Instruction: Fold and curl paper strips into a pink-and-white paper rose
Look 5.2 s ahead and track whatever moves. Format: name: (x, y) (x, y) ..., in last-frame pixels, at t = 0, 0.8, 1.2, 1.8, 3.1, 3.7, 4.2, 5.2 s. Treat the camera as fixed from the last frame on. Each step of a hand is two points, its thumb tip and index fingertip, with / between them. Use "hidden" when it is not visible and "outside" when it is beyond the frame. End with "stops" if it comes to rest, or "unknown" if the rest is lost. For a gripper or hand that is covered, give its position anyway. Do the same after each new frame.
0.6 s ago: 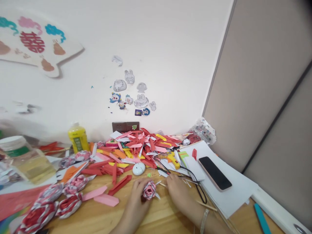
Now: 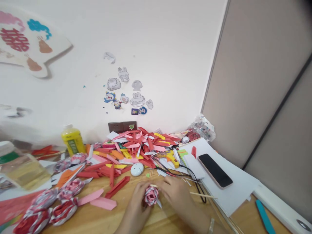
pink-and-white paper rose: (152, 196) (154, 200) (154, 201) (155, 203) stops
thin wooden skewer: (189, 192) (188, 185) (190, 190) (189, 187) (190, 191) (188, 192) stops
left hand: (149, 200)/(155, 186) (151, 205)/(156, 188) (152, 206)/(158, 193) (152, 208)/(161, 195) (153, 206)/(160, 195) (153, 206)/(161, 196) (153, 205)/(161, 192) (153, 207)/(161, 194)
right hand: (161, 187)/(160, 189) (159, 189)/(162, 194) (159, 191)/(160, 195) (158, 191)/(162, 196) (159, 191)/(162, 194) (158, 190)/(161, 194) unknown

